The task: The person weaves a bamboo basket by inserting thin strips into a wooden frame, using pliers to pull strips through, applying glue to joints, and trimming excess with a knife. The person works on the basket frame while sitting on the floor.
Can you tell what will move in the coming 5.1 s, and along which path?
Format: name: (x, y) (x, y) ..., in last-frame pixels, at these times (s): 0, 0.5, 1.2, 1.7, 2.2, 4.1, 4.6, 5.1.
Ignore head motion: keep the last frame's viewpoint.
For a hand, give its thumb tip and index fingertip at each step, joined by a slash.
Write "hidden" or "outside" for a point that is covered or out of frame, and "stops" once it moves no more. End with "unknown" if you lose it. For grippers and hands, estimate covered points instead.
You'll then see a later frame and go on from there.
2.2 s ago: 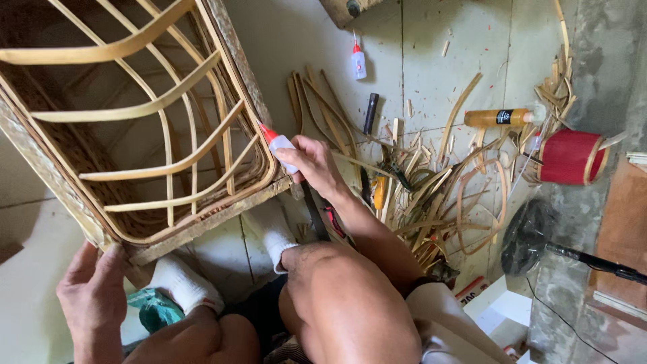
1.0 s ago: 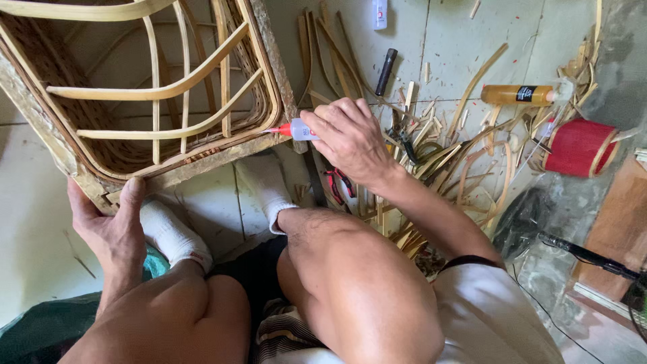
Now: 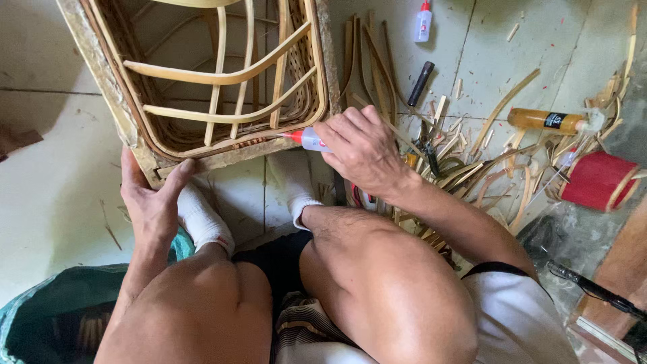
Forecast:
bamboo basket in wooden mold: (207, 61) (214, 61) (217, 48) (222, 41) (219, 32) outside outside (202, 4)
small glue bottle with red cap: (312, 139) (288, 140) (256, 148) (245, 112) (136, 67) hidden hidden outside
left hand: (189, 165)/(149, 130) (189, 163)/(149, 122) (186, 163)/(139, 118) (160, 152)/(137, 120) (159, 145)/(137, 115) (163, 152)/(145, 122) (164, 155)/(145, 124) (163, 159)/(142, 127)
right hand: (324, 147)/(317, 124) (300, 149)/(291, 125) (269, 152)/(258, 130) (259, 119)/(241, 91) (148, 44)/(125, 35) unknown

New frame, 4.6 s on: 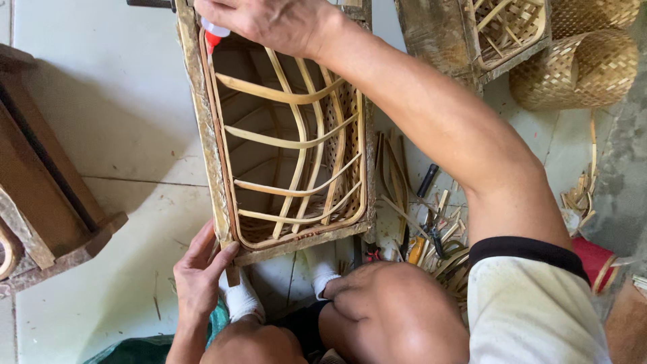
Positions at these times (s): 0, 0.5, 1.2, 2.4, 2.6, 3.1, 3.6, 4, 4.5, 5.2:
bamboo basket in wooden mold: (281, 131) (280, 135) (275, 137) (268, 139) (265, 139) (266, 130) (261, 126) (268, 131) (275, 146) (295, 180)
small glue bottle with red cap: hidden outside (303, 28) (326, 33) (342, 36) (379, 112) (382, 141) (380, 178) (378, 206) (380, 249)
left hand: (233, 248)/(219, 220) (231, 251)/(216, 222) (226, 251)/(212, 224) (215, 254)/(201, 229) (213, 255)/(201, 231) (208, 257)/(197, 232) (205, 257)/(194, 233) (211, 255)/(202, 231) (217, 252)/(207, 226) (227, 261)/(195, 242)

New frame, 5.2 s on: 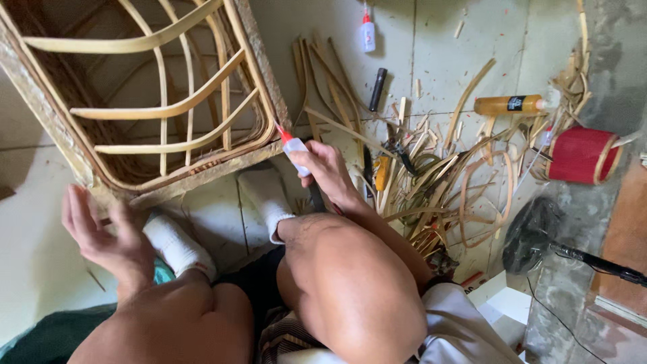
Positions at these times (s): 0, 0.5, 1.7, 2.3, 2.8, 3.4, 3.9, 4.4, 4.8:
bamboo basket in wooden mold: (136, 76) (147, 96) (149, 96) (154, 90) (159, 77) (151, 58) (151, 58) (132, 33) (119, 18)
small glue bottle with red cap: (296, 154) (297, 144) (256, 152) (209, 162) (350, 92) (406, 64) (397, 63) stops
left hand: (111, 199)/(63, 184) (172, 202)/(81, 198) (147, 192)/(107, 162) (149, 192)/(101, 159) (112, 176)/(105, 159) (35, 212)/outside outside unknown
right hand: (295, 156)/(297, 164) (309, 155)/(301, 130) (275, 161)/(261, 140) (231, 166)/(215, 146) (339, 102)/(344, 87) (388, 59)/(400, 56) (357, 111)/(362, 101) (306, 142)/(313, 120) (320, 33)/(330, 13)

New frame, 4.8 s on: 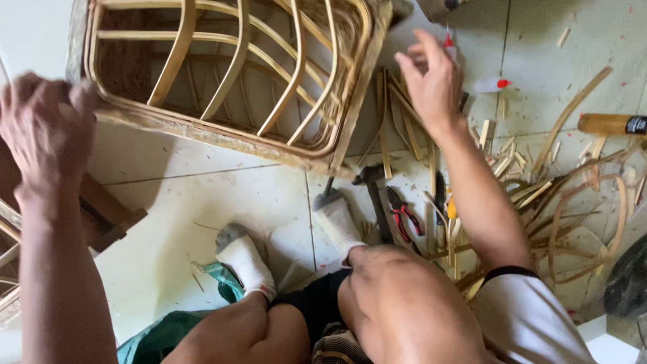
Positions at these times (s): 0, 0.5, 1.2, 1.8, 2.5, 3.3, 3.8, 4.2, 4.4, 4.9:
bamboo basket in wooden mold: (222, 71) (221, 118) (233, 143) (256, 154) (227, 142) (233, 150) stops
dark-bladed knife: (440, 197) (440, 197) (440, 197) (440, 197) (437, 198) (301, 222) (302, 215) (302, 208) (305, 207) (359, 199)
left hand: (76, 109)/(67, 111) (190, 228)/(146, 231) (237, 245)/(219, 228) (207, 253)/(194, 238) (234, 243)/(232, 227) (253, 236)/(257, 224) (253, 237)/(259, 225) (252, 237)/(260, 224) (250, 238)/(258, 225) (255, 239)/(238, 224)
right hand: (404, 64)/(416, 42) (375, 220)/(385, 201) (400, 211)/(410, 199) (442, 206)/(450, 201) (431, 212)/(443, 202) (324, 235)/(310, 214) (319, 228)/(307, 205) (324, 222)/(310, 201) (326, 219)/(311, 199) (354, 212)/(351, 192)

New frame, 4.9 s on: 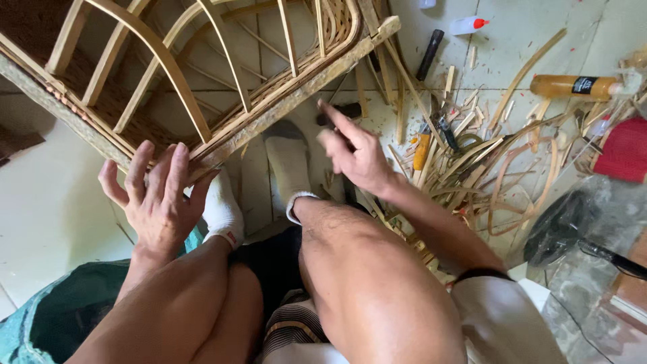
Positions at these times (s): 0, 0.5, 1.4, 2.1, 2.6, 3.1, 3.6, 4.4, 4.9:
bamboo basket in wooden mold: (172, 66) (178, 41) (186, 42) (190, 42) (186, 45) (196, 35) (179, 39) (197, 12) (186, 19)
dark-bladed knife: (332, 117) (286, 111) (297, 107) (316, 57) (290, 106) (322, 77) (369, 62) (414, 120) (405, 120)
left hand: (203, 172)/(181, 146) (213, 153)/(198, 137) (185, 155)/(130, 121) (183, 160)/(132, 127) (181, 162)/(131, 128) (179, 165)/(131, 127) (175, 155)/(141, 122) (164, 109)/(106, 69) (120, 120)/(69, 97)
right hand: (322, 140)/(320, 115) (291, 134)/(280, 133) (307, 131)/(310, 94) (320, 96)/(331, 62) (298, 130)/(293, 135) (330, 108)/(332, 74) (360, 96)/(364, 70) (401, 133)/(425, 113) (430, 79)/(443, 63)

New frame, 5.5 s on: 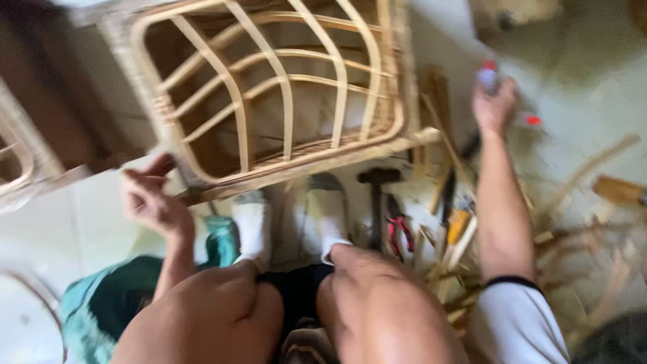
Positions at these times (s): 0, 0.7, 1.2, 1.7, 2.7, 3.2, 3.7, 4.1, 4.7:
bamboo basket in wooden mold: (268, 86) (295, 71) (280, 94) (265, 92) (141, 74) (64, 63) (20, 112) stops
bamboo basket in worn wooden mold: (516, 15) (516, 15) (516, 15) (516, 15) (516, 15) outside outside outside (284, 36)
bamboo basket in dark wooden mold: (45, 111) (45, 111) hidden hidden outside outside outside hidden hidden
left hand: (127, 176)/(161, 185) outside unknown
right hand: (479, 73)/(504, 71) (446, 108)/(442, 101) (442, 133)/(443, 128) (431, 123)/(432, 134) (156, 152)/(137, 99) unknown

